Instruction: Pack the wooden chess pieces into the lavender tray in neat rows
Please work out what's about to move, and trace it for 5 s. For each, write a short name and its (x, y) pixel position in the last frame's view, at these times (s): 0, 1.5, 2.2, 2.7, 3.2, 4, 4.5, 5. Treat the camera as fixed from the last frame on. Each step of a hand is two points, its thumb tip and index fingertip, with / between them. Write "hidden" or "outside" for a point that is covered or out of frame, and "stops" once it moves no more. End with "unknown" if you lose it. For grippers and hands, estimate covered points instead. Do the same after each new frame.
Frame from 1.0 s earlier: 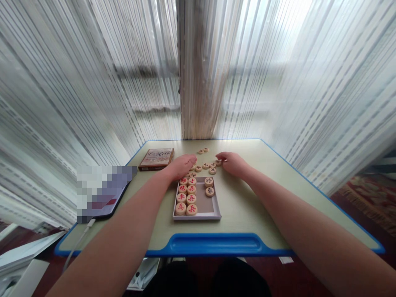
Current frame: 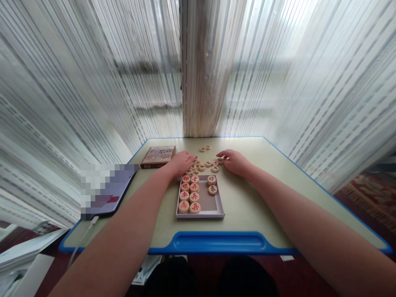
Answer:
wooden chess piece with black character: (202, 149) (197, 155) (215, 173) (210, 190) (210, 188) (210, 189) (210, 188) (214, 190)
left hand: (194, 156)/(195, 160) (193, 161)/(197, 160) (201, 157)/(202, 153) (202, 159)/(202, 157) (203, 160)/(203, 157) (202, 161)/(200, 158) (201, 161)/(200, 159) (212, 165)/(210, 151)
right hand: (225, 161)/(215, 157) (201, 157)/(195, 155) (216, 175)/(217, 171) (213, 193)/(212, 192) (212, 191)/(212, 189) (213, 191)/(211, 187) (213, 191)/(211, 187) (220, 171)/(217, 163)

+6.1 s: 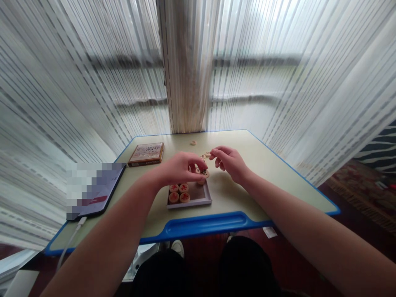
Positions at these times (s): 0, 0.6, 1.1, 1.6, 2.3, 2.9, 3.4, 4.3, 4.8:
lavender tray: (190, 190) (190, 190) (190, 190) (190, 185) (193, 177) stops
wooden chess piece with black character: (205, 173) (202, 186) (199, 192) (199, 192) (199, 192) (202, 182) (203, 181) stops
left hand: (207, 178)/(208, 172) (203, 191)/(204, 187) (204, 184)/(198, 180) (181, 160)/(171, 170) (184, 158)/(178, 164) (182, 146)/(175, 157) (182, 149)/(176, 157) stops
right hand: (211, 149)/(211, 154) (208, 154)/(209, 157) (206, 162)/(206, 165) (207, 176)/(202, 168) (211, 169)/(204, 166) (207, 182)/(200, 183) (204, 183)/(199, 183) (204, 180)/(204, 179) (208, 177)/(204, 176)

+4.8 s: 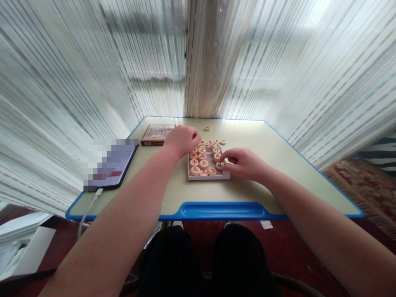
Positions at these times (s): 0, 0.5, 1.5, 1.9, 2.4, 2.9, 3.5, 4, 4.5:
right hand: (224, 164)/(219, 164) (225, 160)/(220, 161) (214, 172)/(217, 172) (216, 172)/(213, 173) (217, 171)/(214, 173) (216, 171)/(210, 168) (207, 174)/(210, 169) (214, 171)/(212, 172) (210, 165)/(216, 171)

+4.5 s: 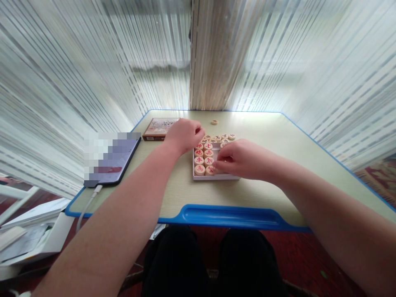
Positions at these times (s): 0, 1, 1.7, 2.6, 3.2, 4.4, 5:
left hand: (203, 129)/(197, 136) (202, 129)/(196, 137) (192, 160)/(185, 166) (193, 155)/(191, 159) (190, 131)/(191, 135) (195, 136)/(196, 135) (193, 140)/(206, 139)
right hand: (216, 164)/(223, 170) (218, 170)/(212, 174) (228, 170)/(219, 175) (239, 136)/(228, 133) (238, 139)/(227, 136) (234, 139)/(223, 138) (231, 139)/(221, 138)

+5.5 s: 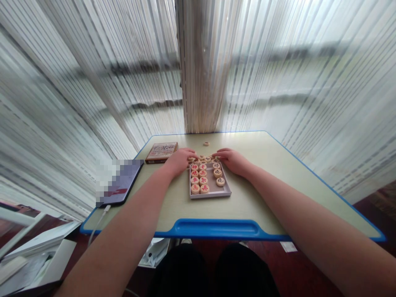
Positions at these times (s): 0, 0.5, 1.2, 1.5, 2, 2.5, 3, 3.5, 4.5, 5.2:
wooden chess piece with black character: hidden hidden hidden hidden (189, 157) (202, 150) (206, 153) (219, 175) (220, 179) (220, 180)
left hand: (184, 160)/(198, 158) (186, 157)/(195, 152) (179, 158)/(189, 154) (183, 157)/(192, 153) (189, 156)/(192, 155) (202, 154)/(201, 139) (205, 157)/(207, 145) (220, 180)/(223, 176) (223, 184)/(219, 181) (219, 171)/(218, 169)
right hand: (220, 157)/(212, 156) (221, 156)/(215, 152) (219, 157)/(210, 156) (220, 157)/(215, 150) (225, 157)/(216, 148) (214, 151)/(210, 149) (207, 155)/(210, 152) (226, 139)/(223, 151) (225, 140)/(222, 151) (223, 143)/(220, 153)

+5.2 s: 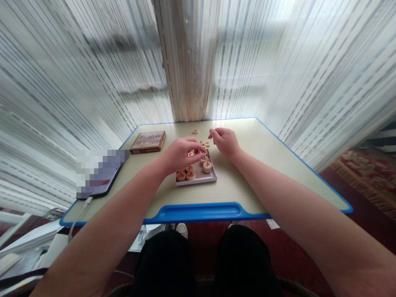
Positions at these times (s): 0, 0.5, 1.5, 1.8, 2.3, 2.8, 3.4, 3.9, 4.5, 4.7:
round wooden chess piece: (196, 131) (196, 131) (196, 131) (196, 131) (196, 131) (196, 131) (198, 133) (223, 140) (209, 172) (209, 173)
left hand: (204, 156)/(205, 155) (202, 158)/(201, 161) (202, 161)/(200, 162) (201, 161)/(201, 164) (199, 152)/(197, 155) (183, 134)/(182, 145) (176, 125)/(183, 141) (184, 134)/(184, 145) (179, 147)/(183, 155) (183, 152)/(187, 157)
right hand: (210, 129)/(208, 139) (209, 130)/(207, 141) (209, 131)/(208, 141) (209, 131)/(208, 142) (208, 132)/(208, 142) (212, 138)/(211, 131) (200, 135)/(196, 135) (222, 139)/(224, 138) (208, 174)/(208, 170) (209, 173)/(207, 170)

